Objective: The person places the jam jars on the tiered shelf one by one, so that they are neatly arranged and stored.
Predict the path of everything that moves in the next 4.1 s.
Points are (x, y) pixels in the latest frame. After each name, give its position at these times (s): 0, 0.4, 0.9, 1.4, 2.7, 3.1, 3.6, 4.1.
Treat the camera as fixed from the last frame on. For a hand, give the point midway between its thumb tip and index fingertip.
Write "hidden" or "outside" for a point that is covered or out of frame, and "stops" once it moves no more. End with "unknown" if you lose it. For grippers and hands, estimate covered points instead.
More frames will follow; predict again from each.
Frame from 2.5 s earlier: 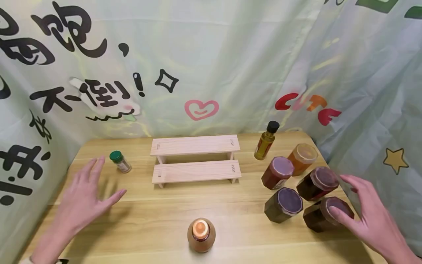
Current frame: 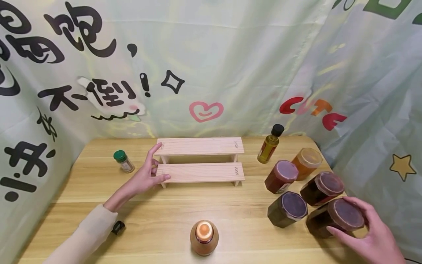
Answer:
dark jam jar with pink label: (335, 219) (346, 212) (359, 202) (351, 184) (286, 145) (263, 140) (234, 135) (210, 137)
right hand: (342, 215) (352, 211) (369, 196) (358, 177) (289, 139) (266, 134) (236, 127) (210, 129)

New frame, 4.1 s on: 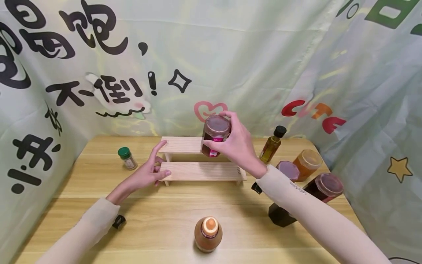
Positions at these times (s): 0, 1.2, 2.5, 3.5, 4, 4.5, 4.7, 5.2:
dark jam jar with pink label: (216, 136) (190, 132) stops
dark purple jam jar with white label: (282, 214) (282, 214) (282, 214) (282, 214) (282, 214) (282, 214) (282, 214) (298, 207)
right hand: (216, 128) (190, 125) (216, 133) (271, 160) (292, 178) (298, 195) (296, 200) (297, 207)

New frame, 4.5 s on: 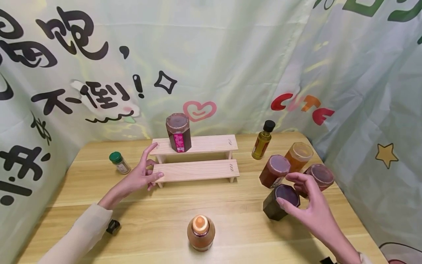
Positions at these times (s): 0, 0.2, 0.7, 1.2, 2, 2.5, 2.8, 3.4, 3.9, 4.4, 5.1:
dark purple jam jar with white label: (281, 202) (281, 202) (283, 202) (283, 202) (281, 203) (278, 201) (275, 196) (267, 182) (257, 166) (247, 152) (231, 137)
right hand: (287, 189) (287, 194) (288, 201) (287, 202) (285, 203) (284, 201) (282, 196) (276, 180) (266, 164) (254, 149) (237, 134)

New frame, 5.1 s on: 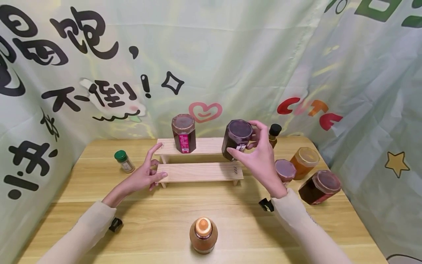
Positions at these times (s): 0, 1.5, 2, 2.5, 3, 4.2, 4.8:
dark purple jam jar with white label: (237, 139) (219, 133) stops
right hand: (243, 136) (223, 128) (224, 131) (233, 138) (258, 146) (288, 172) (285, 173)

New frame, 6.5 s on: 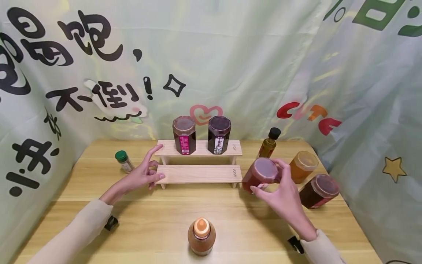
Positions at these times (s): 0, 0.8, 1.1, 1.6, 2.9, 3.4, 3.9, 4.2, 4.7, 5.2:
red jam jar with white label: (260, 175) (216, 168) (201, 167) (186, 164) (170, 163) stops
right hand: (267, 175) (220, 169) (205, 167) (188, 164) (178, 164) (181, 166) (212, 163) (235, 164) (282, 169) (320, 174)

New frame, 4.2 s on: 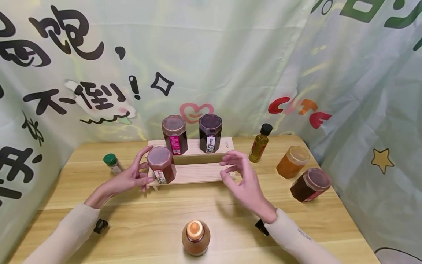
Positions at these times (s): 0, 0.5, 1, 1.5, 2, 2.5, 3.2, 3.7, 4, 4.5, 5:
dark red jam jar with pink label: (310, 185) (310, 185) (310, 185) (310, 185) (310, 185) (311, 185) (302, 185) (277, 180) (260, 175) (233, 168) (209, 168)
right hand: (227, 164) (275, 166) (313, 170) (327, 175) (321, 178) (319, 183) (310, 183) (283, 177) (267, 173) (238, 167) (213, 167)

